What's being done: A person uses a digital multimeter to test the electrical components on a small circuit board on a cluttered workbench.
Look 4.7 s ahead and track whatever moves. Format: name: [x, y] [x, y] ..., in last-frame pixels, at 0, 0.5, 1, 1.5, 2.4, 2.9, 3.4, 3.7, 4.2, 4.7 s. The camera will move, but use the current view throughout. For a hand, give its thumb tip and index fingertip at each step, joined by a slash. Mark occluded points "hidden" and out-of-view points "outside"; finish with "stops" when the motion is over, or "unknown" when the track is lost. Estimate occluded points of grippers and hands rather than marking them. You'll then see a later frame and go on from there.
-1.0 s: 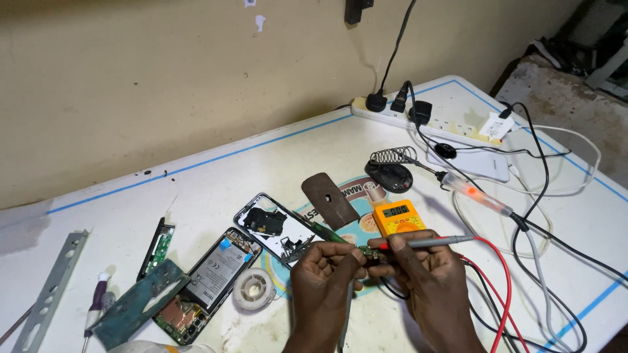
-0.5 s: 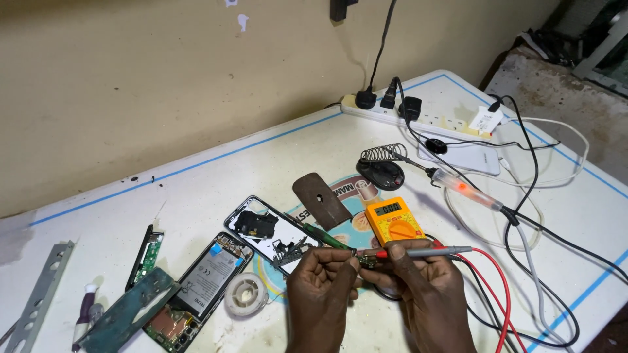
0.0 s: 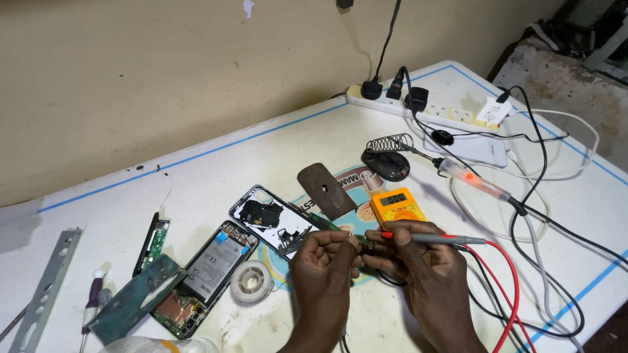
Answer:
small green circuit board: [363, 242] [366, 228] [383, 234] [382, 234] stops
red and grey multimeter probe: [432, 238] [431, 229] [448, 236] [446, 239] [441, 248] [435, 247] stops
yellow digital multimeter: [398, 212] [404, 202] [411, 205] stops
left hand: [352, 239]/[349, 238] [357, 230]/[354, 222] [377, 242]/[367, 228] [376, 239]/[376, 231] stops
right hand: [396, 233]/[386, 227] [383, 227]/[400, 217] [394, 232]/[410, 225] [393, 233]/[407, 228] [388, 240]/[399, 233] [386, 240]/[398, 233] stops

